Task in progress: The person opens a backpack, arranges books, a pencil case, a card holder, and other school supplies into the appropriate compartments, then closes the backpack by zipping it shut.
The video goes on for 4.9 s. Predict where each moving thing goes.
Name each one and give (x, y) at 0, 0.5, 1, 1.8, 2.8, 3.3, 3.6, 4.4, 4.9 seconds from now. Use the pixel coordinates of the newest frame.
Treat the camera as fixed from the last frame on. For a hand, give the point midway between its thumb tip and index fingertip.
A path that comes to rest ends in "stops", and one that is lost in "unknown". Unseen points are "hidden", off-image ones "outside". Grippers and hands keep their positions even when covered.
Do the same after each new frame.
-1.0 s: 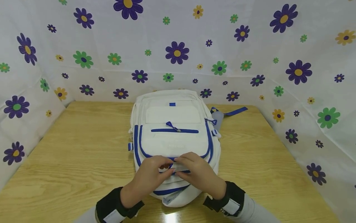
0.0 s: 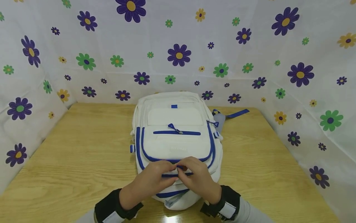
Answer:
left hand: (172, 168) (160, 160) (157, 159) stops
right hand: (173, 163) (174, 167) (176, 167) (184, 167) (196, 165) (200, 164) (203, 162) (209, 158) (213, 156)

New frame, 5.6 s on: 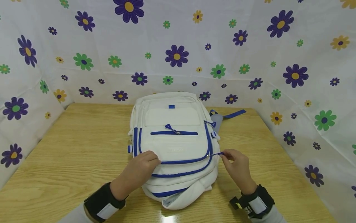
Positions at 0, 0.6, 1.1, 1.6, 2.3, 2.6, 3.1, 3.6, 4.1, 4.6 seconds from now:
right hand: (214, 151) (214, 148) (213, 144) (211, 138) (210, 131) (210, 129) (208, 125) (206, 121) (203, 120) unknown

